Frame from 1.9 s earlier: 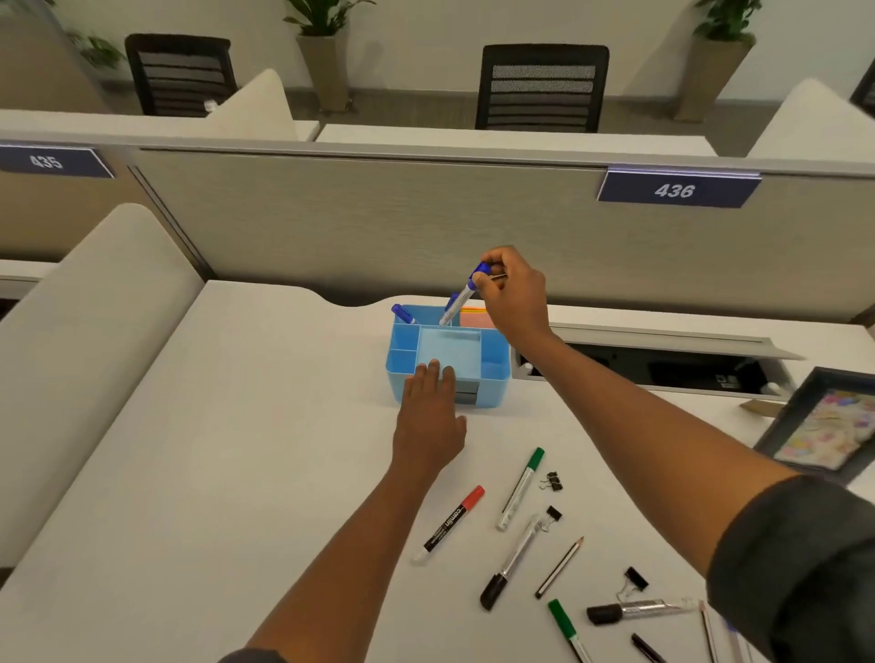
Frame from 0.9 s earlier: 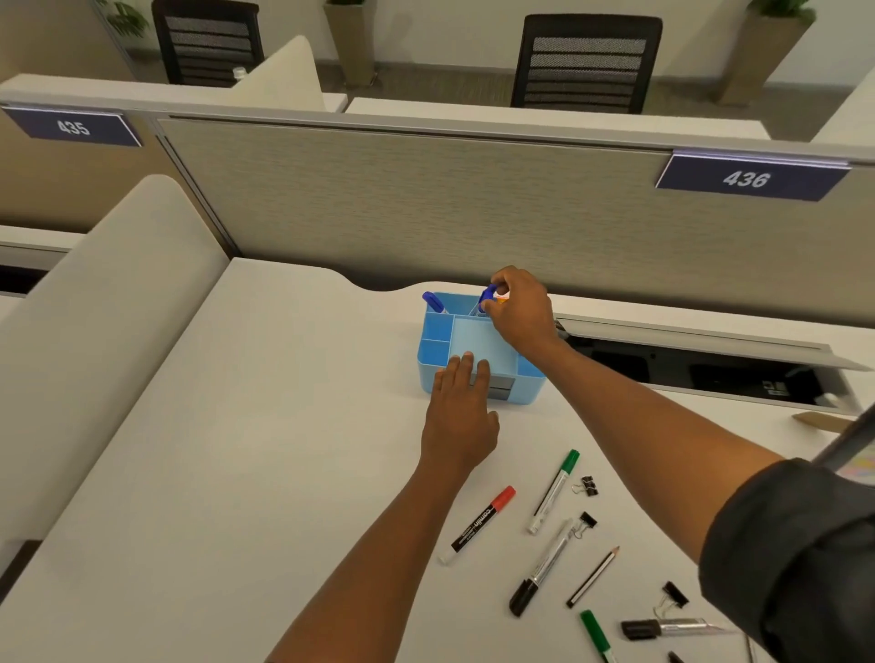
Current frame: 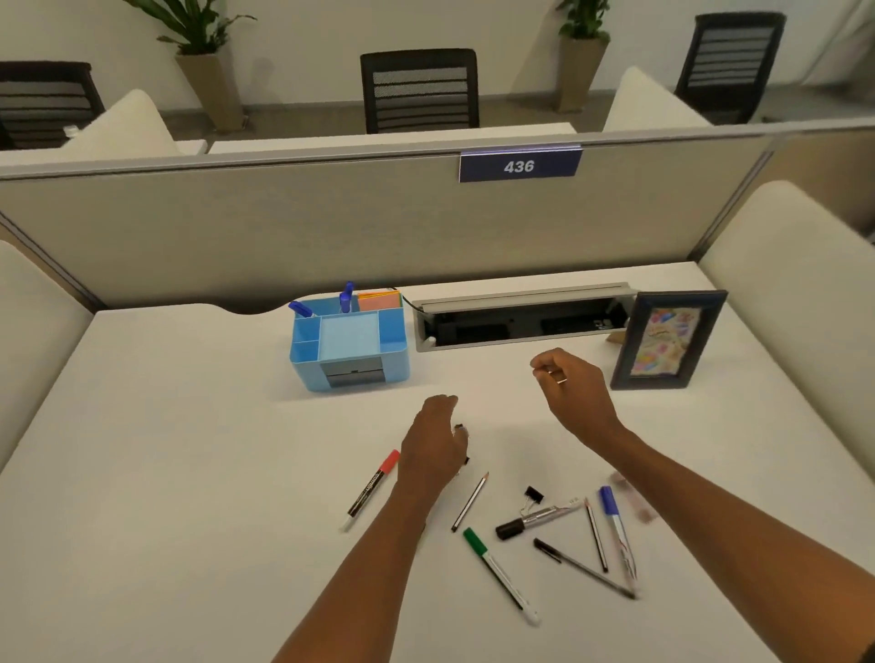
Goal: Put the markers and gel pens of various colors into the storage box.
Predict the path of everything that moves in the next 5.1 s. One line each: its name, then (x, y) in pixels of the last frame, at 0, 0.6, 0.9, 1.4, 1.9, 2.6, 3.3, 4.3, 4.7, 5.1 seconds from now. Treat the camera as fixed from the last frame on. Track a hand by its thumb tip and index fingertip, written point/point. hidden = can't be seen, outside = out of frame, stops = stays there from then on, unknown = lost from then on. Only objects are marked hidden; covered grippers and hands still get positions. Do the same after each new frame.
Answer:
blue-capped marker: (618, 530) (618, 530) (620, 536) (625, 518) (539, 406) (354, 287) (326, 294) (331, 303) stops
left hand: (465, 430)/(459, 400) (627, 517)/(602, 520) (643, 527)/(612, 520) (640, 509)/(618, 517) (546, 417)/(532, 428) (353, 383)/(334, 341) (358, 386)/(340, 342) (392, 392)/(379, 353) (457, 450)/(456, 435) (426, 460)/(420, 456)
right hand: (546, 373)/(540, 368) (661, 466)/(652, 461) (663, 506)/(650, 499) (637, 481)/(630, 471) (534, 400)/(537, 383) (359, 269)/(361, 260) (323, 290)/(325, 287) (485, 329)/(481, 320) (573, 402)/(563, 393) (567, 443)/(556, 435)

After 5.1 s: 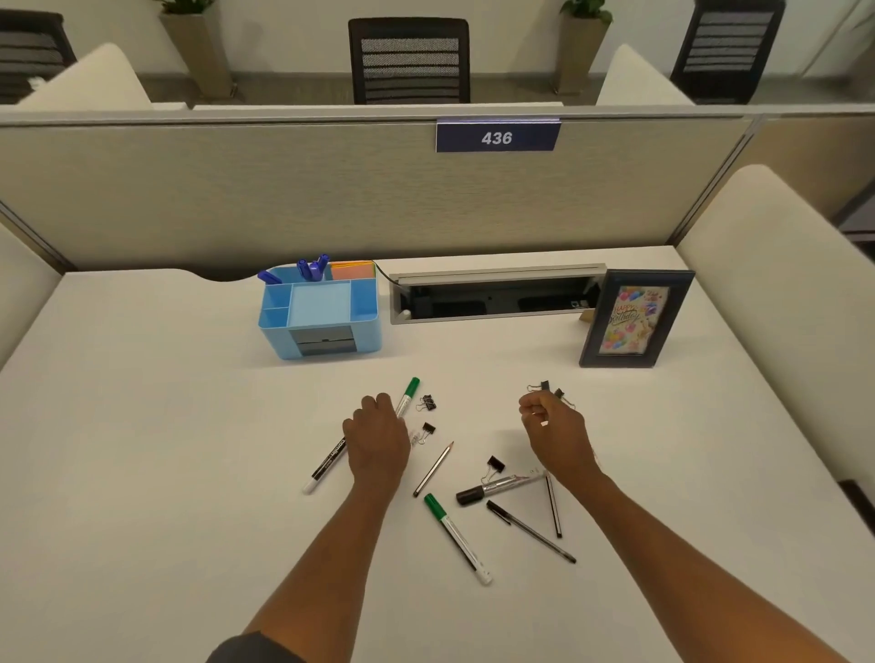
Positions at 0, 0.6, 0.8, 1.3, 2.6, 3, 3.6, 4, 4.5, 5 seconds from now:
green-capped white marker: (402, 405) (395, 374) (377, 358) (315, 289) (283, 290) stops
green-capped marker with black label: (458, 539) (458, 539) (458, 539) (458, 539) (458, 539) (458, 539) (458, 539) (458, 539) (466, 530) (416, 444)
left hand: (393, 428)/(388, 424) (384, 387)/(380, 389) (363, 373)/(360, 374) (295, 347)/(280, 318) (297, 357)/(282, 318) (322, 359)/(309, 322) (411, 488)/(434, 482) (421, 504)/(444, 495) (421, 503)/(435, 499) (389, 437)/(397, 420)
right hand: (531, 415)/(521, 407) (440, 356)/(445, 341) (398, 329)/(400, 316) (328, 255)/(331, 251) (284, 269)/(282, 251) (327, 288)/(321, 267) (434, 437)/(420, 417) (467, 484)/(451, 467) (461, 495)/(445, 478) (408, 460)/(401, 426)

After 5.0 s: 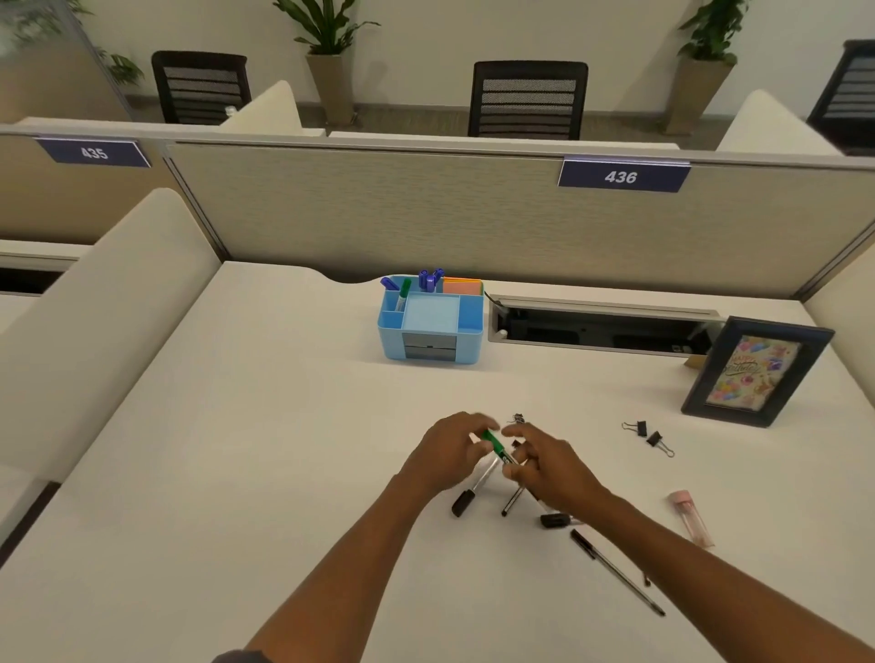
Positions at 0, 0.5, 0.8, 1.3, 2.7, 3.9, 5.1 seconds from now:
green-capped marker with black label: (509, 458) (463, 398) (443, 330) (399, 275) (392, 293) stops
red-capped marker: (429, 452) (429, 452) (429, 452) (429, 452) (442, 440) (464, 394) (401, 288)
left hand: (490, 445)/(498, 431) (452, 367)/(436, 345) (419, 330)/(420, 321) (408, 352)/(401, 317) (444, 422)/(439, 410) (455, 400)/(458, 386) (404, 352)/(397, 321)
right hand: (504, 471)/(501, 437) (451, 381)/(449, 350) (441, 313)/(451, 291) (404, 260)/(410, 252) (475, 366)/(470, 359) (479, 382)/(477, 376) (404, 278)/(406, 273)

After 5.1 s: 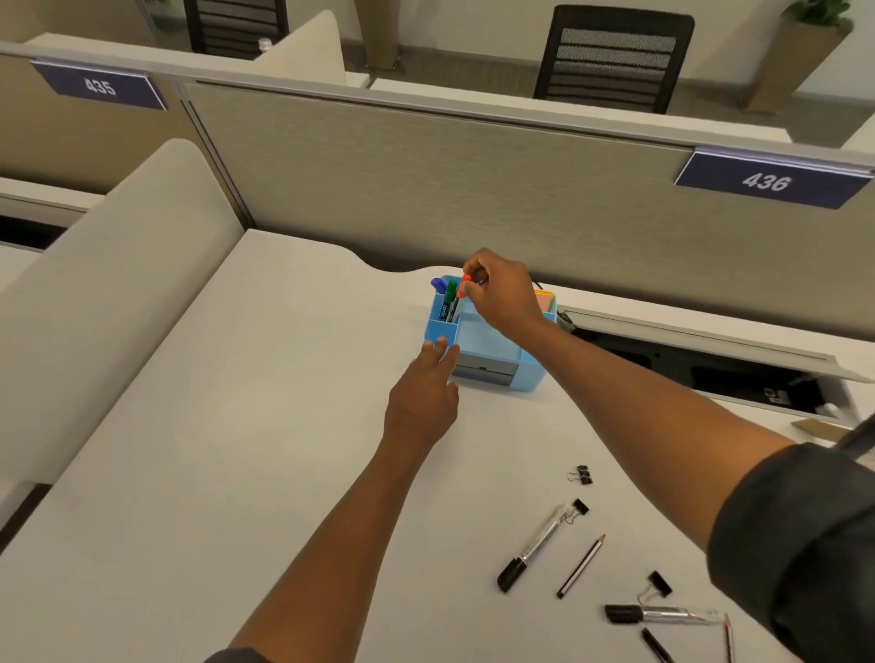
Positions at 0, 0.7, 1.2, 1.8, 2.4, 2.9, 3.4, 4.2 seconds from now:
black-capped marker: (532, 548) (532, 548) (532, 548) (540, 539) (558, 474) (567, 410) (582, 332) (549, 323)
left hand: (455, 379)/(450, 338) (467, 395)/(457, 346) (536, 510)/(521, 496) (525, 563)/(516, 552) (556, 474)/(542, 451) (560, 447)/(555, 436) (527, 385)/(507, 330) (520, 390)/(502, 334)
right hand: (464, 286)/(467, 279) (494, 299)/(491, 291) (586, 417)/(580, 407) (609, 525)/(603, 511) (562, 482)/(559, 466) (573, 404)/(598, 359) (617, 305)/(621, 295) (556, 297)/(561, 299)

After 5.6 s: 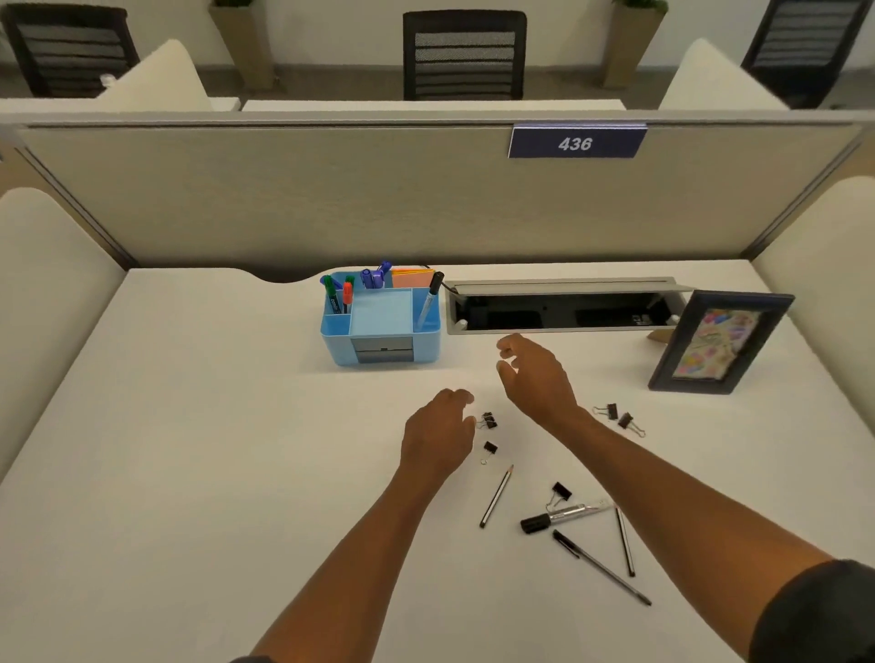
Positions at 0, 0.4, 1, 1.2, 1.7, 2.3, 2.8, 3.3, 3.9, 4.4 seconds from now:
black-capped marker: (563, 515) (559, 518) (562, 521) (547, 510) (519, 477) (479, 377) (437, 296) (427, 302) stops
left hand: (474, 419)/(475, 401) (541, 520)/(536, 503) (509, 533)/(523, 519) (513, 506)/(526, 493) (502, 479)/(511, 465) (438, 386)/(429, 342) (407, 372)/(391, 323) (407, 370)/(391, 323) (410, 370)/(393, 324) (445, 372)/(439, 340)
right hand: (501, 366)/(503, 351) (564, 488)/(552, 468) (571, 504)/(560, 492) (552, 515)/(542, 498) (526, 489)/(515, 467) (472, 355)/(467, 331) (449, 272)/(456, 262) (436, 288)/(444, 289) (444, 288)/(450, 288) (489, 337)/(484, 328)

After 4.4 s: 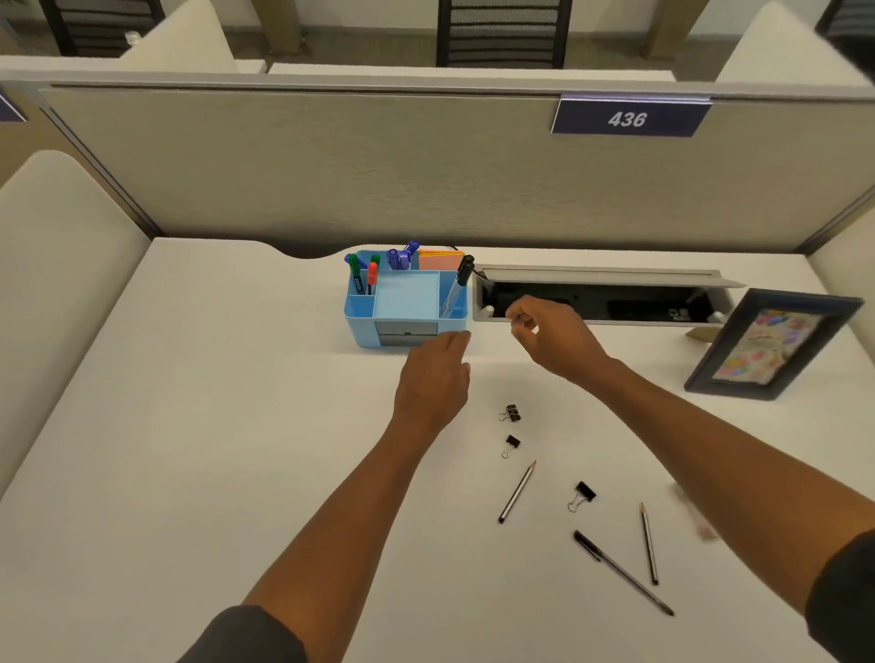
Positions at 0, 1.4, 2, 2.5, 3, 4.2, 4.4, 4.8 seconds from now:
thin black pen: (623, 573) (615, 579) (565, 458) (484, 360) (465, 286) stops
left hand: (472, 363)/(467, 329) (589, 562)/(596, 554) (553, 452)/(550, 436) (484, 331)/(478, 328) (438, 304)/(431, 289) (445, 347)/(442, 319) (472, 396)/(478, 385) (527, 497)/(508, 489)
right hand: (519, 328)/(515, 318) (631, 550)/(622, 546) (568, 472)/(565, 479) (482, 325)/(484, 318) (483, 251)/(484, 250) (491, 296)/(494, 293) (521, 332)/(519, 326) (570, 424)/(558, 418)

